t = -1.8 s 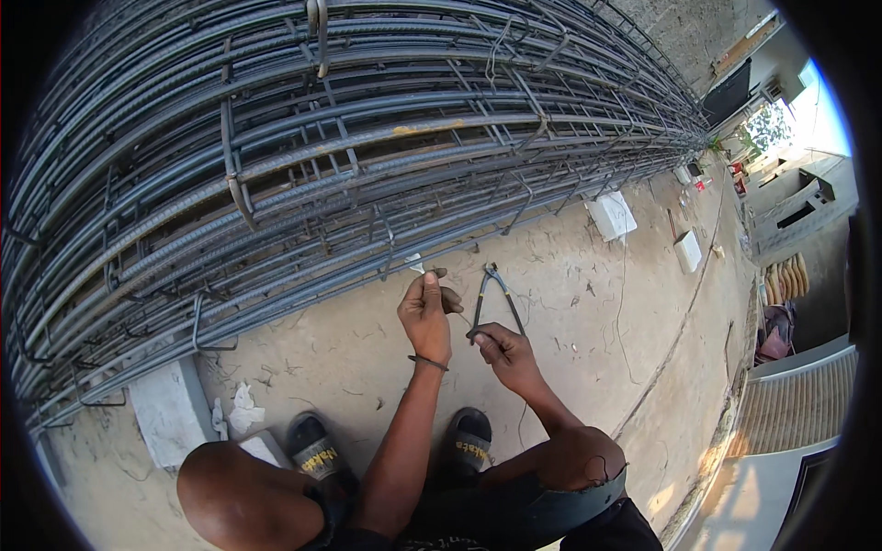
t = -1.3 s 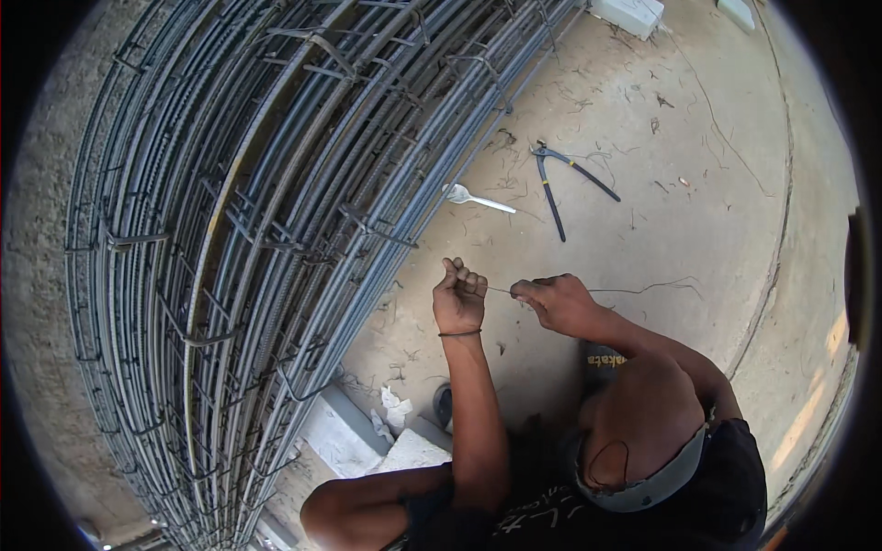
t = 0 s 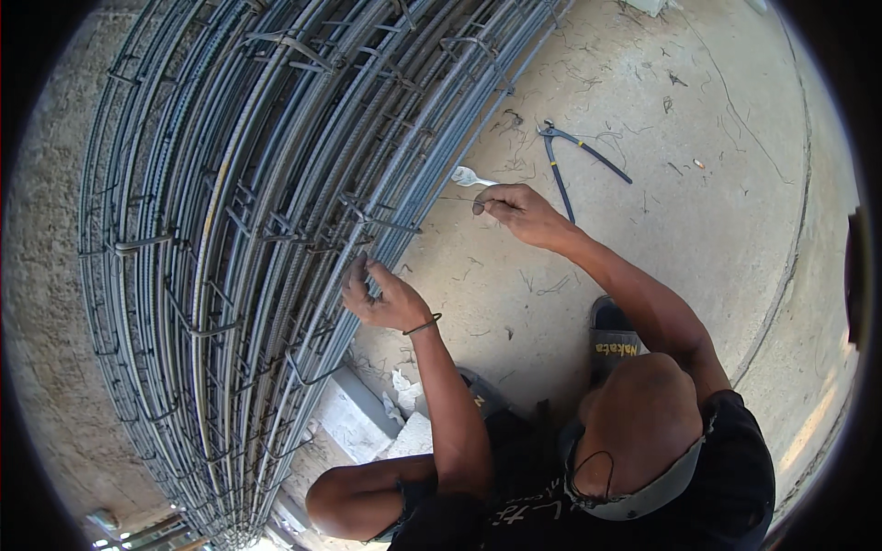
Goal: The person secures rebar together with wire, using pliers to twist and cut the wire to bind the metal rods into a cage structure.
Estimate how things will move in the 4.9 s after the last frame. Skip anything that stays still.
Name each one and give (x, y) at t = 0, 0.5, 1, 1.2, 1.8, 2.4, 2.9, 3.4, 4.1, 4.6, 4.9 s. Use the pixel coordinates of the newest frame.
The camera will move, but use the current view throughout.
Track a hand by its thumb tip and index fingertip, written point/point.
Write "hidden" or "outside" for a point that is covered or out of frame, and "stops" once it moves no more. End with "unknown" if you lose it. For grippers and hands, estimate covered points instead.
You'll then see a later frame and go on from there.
length of thin tie wire: (480, 202) (522, 261) (501, 267) (466, 226) (440, 185) (428, 238) (416, 232) (420, 234) (566, 234) (561, 255) (416, 244)
left hand: (368, 267)/(363, 262) (417, 212)/(410, 211) (444, 228)/(437, 223) (417, 229)/(409, 225) (400, 226)/(395, 223) (405, 236)/(412, 238) (394, 221)/(408, 237) (398, 250)/(388, 253) (393, 245)/(379, 232) (393, 237)/(381, 225) (389, 238)/(374, 228)
right hand: (477, 206)/(470, 208) (466, 229)/(459, 231) (444, 214)/(449, 213) (458, 227)/(458, 225) (454, 178)/(452, 170) (429, 241)/(425, 237) (444, 245)/(423, 224) (443, 246)/(418, 231) (453, 238)/(420, 223) (445, 246)/(418, 232) (423, 252)/(412, 246)

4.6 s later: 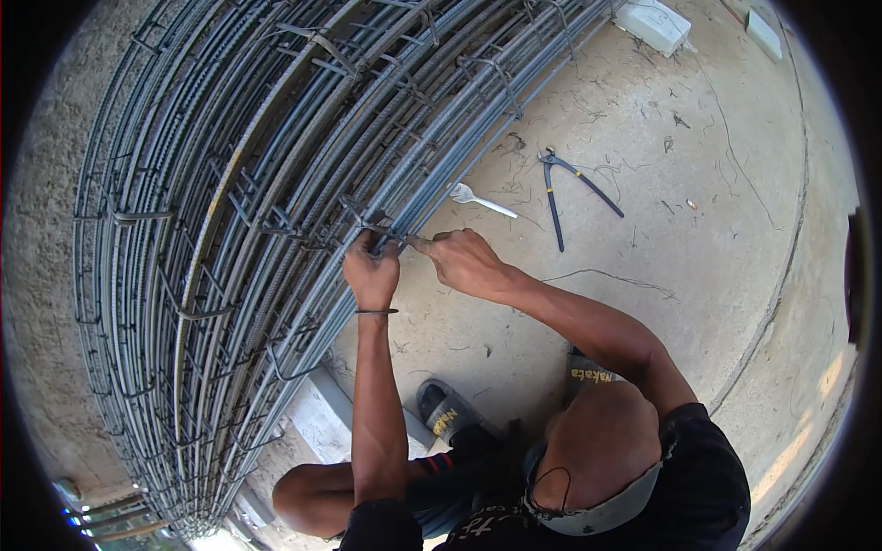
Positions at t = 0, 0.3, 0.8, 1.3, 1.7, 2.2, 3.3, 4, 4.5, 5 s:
pincer pliers with dark blue and yellow handles: (564, 182) (564, 182) (564, 182) (564, 182) (564, 182) (564, 182) (564, 182) (562, 189) (446, 279) (439, 277)
length of thin tie wire: (554, 278) (415, 250) (416, 246) (529, 305) (421, 306) (451, 310) (491, 305) (509, 293) (530, 361) (527, 370)
left hand: (392, 240)/(383, 227) (390, 241)/(376, 228) (395, 251)/(369, 239) (385, 253)/(376, 241) (373, 244)/(375, 245) (389, 268)/(386, 266) (416, 235)/(400, 244) (410, 239)/(406, 243) (407, 247)/(402, 243) (405, 251)/(399, 245)
right hand: (443, 256)/(418, 239) (421, 259)/(410, 252) (417, 245)/(421, 260) (385, 279)/(396, 277) (394, 253)/(405, 255) (403, 244)/(410, 239) (502, 208)/(511, 186) (552, 208)/(569, 198) (495, 298)/(450, 289) (486, 282)/(434, 278)

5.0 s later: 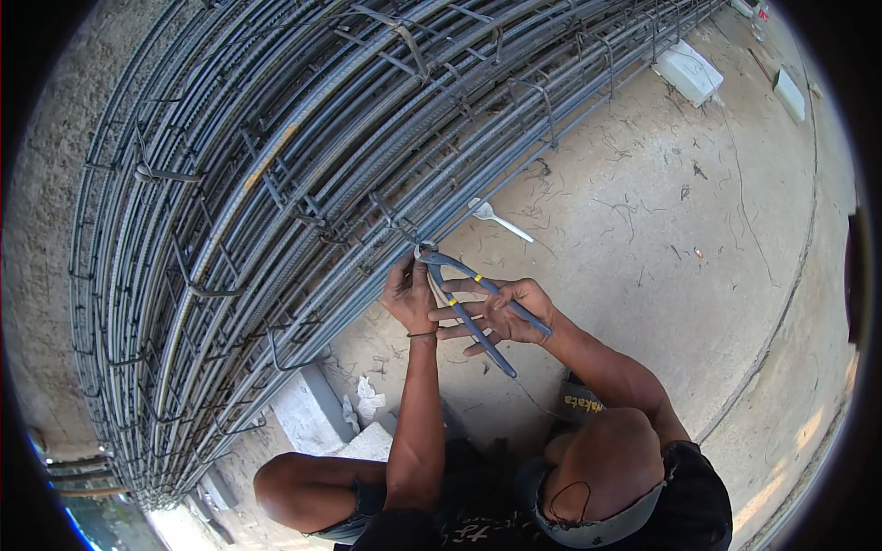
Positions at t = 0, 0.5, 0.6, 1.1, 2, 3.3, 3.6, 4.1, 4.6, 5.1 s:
pincer pliers with dark blue and yellow handles: (463, 291) (465, 289) (461, 288) (464, 294) (475, 280) (484, 226) (482, 238) (468, 292) (482, 274) (476, 279)
length of thin tie wire: (524, 391) (520, 390) (519, 369) (523, 368) hidden (577, 178) (577, 203) hidden hidden hidden
left hand: (419, 258)/(414, 251) (417, 258)/(412, 250) (419, 258)/(411, 251) (422, 261)/(415, 254) (455, 228)/(463, 238) (471, 221)/(475, 201) (462, 215)/(474, 210) (463, 246)/(470, 265) (475, 229)/(487, 247) (464, 237)/(484, 240)
right hand: (501, 301)/(448, 290) (498, 299)/(441, 289) (496, 301)/(439, 289) (478, 318)/(467, 309) (487, 308)/(489, 284) (528, 215)/(529, 203) (530, 234)/(530, 222) (504, 322)/(510, 318) (527, 292)/(536, 269) (524, 301)/(534, 304)

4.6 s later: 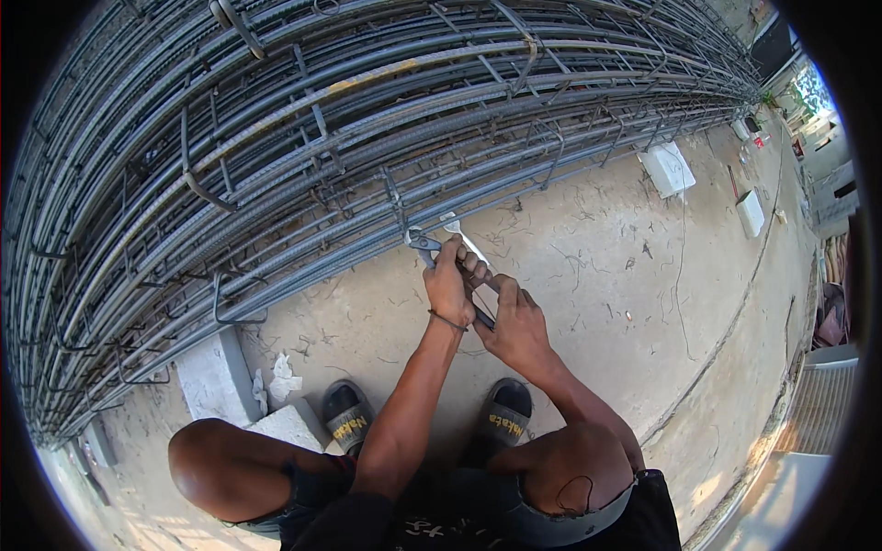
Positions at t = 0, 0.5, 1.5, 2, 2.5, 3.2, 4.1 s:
pincer pliers with dark blue and yellow handles: (463, 277) (455, 280) (466, 270) (454, 283) (464, 278) (457, 296) (454, 288)
length of thin tie wire: hidden hidden hidden (531, 378) (536, 374) (543, 367) (506, 366)
left hand: (456, 235)/(461, 255) (448, 239)/(461, 248) (458, 234)/(467, 246) (441, 246)/(460, 244) (447, 232)/(463, 241) (441, 229)/(442, 250) (440, 242)/(444, 266)
right hand: (486, 307)/(499, 289) (477, 315)/(484, 320) (490, 307)/(505, 291) (479, 326)/(490, 299) (494, 306)/(506, 283) (477, 306)/(467, 348) (467, 331)/(481, 323)

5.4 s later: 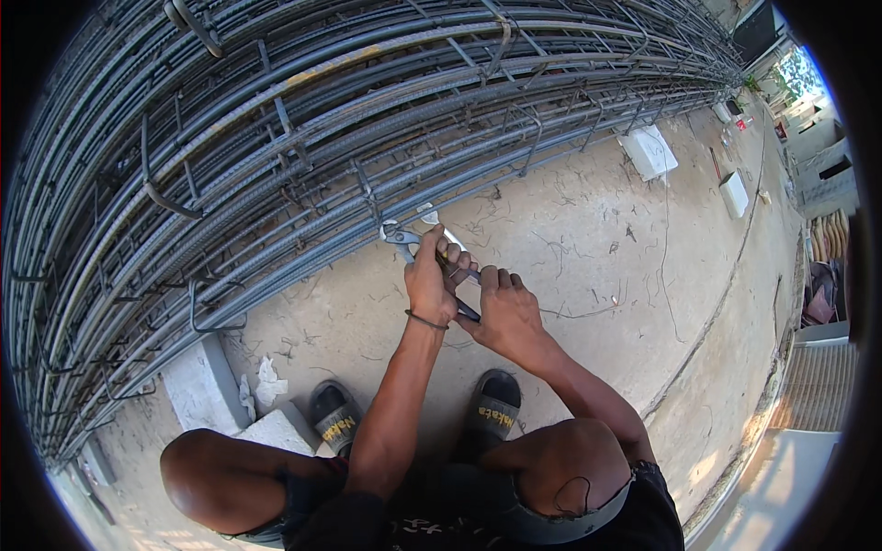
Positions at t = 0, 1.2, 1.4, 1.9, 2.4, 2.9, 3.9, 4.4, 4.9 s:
pincer pliers with dark blue and yellow handles: (444, 271) (488, 269) (521, 277) (527, 287) stops
length of thin tie wire: (549, 311) (457, 310) (431, 336) (496, 299) (479, 294) (461, 271) (470, 254) (472, 258) (441, 233)
left hand: (434, 227)/(441, 246) (392, 242)/(410, 236) (377, 244)/(384, 243) (460, 207)/(482, 208) (419, 244)/(438, 249) (417, 235)/(430, 238) (373, 234)/(382, 229) stops
right hand: (462, 313)/(486, 288) (515, 285)/(509, 298) (550, 290)/(554, 299) (536, 294)/(533, 289) (494, 311)/(490, 303) (465, 282)/(463, 266) (462, 227)/(458, 235) (464, 243)/(463, 253) (448, 233)/(448, 241)

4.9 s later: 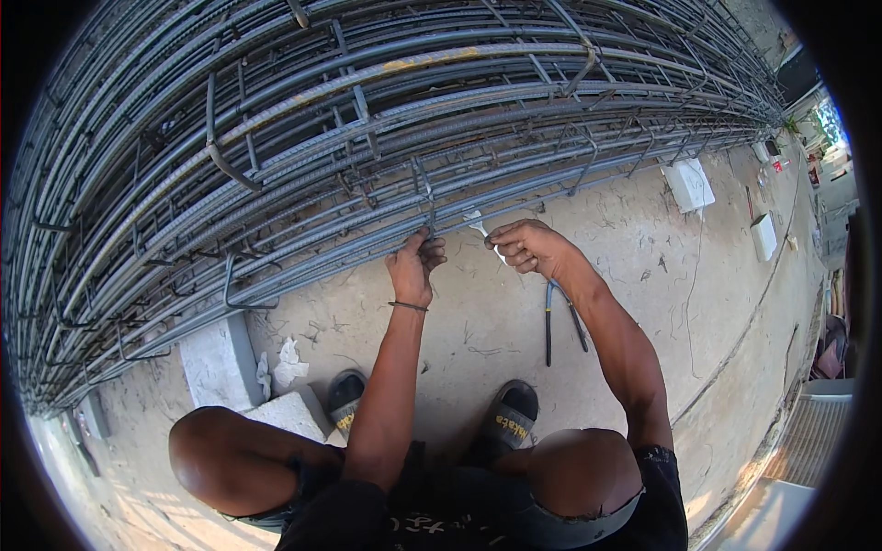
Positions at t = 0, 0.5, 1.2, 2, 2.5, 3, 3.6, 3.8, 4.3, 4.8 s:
length of thin tie wire: (485, 240) (477, 229) (533, 235) (450, 254) (438, 262) (422, 277) (445, 313) (432, 315) (485, 333) (477, 311)
left hand: (422, 230)/(426, 229) (420, 230)/(416, 229) (421, 229)/(416, 224) (429, 261)/(435, 256) (427, 263)/(432, 258) (422, 249)/(419, 240) (432, 249)/(426, 260) (421, 247)/(416, 259) (460, 247)/(450, 250) (405, 248)/(412, 250)
right hand: (493, 241)/(491, 248) (482, 224)/(480, 229) (462, 236)/(443, 226) (459, 261)/(455, 251) (452, 277)/(442, 257) (424, 281)/(416, 272) (439, 264)/(442, 255) (448, 260)/(446, 247) (418, 263)/(411, 259) (464, 272)/(450, 270)

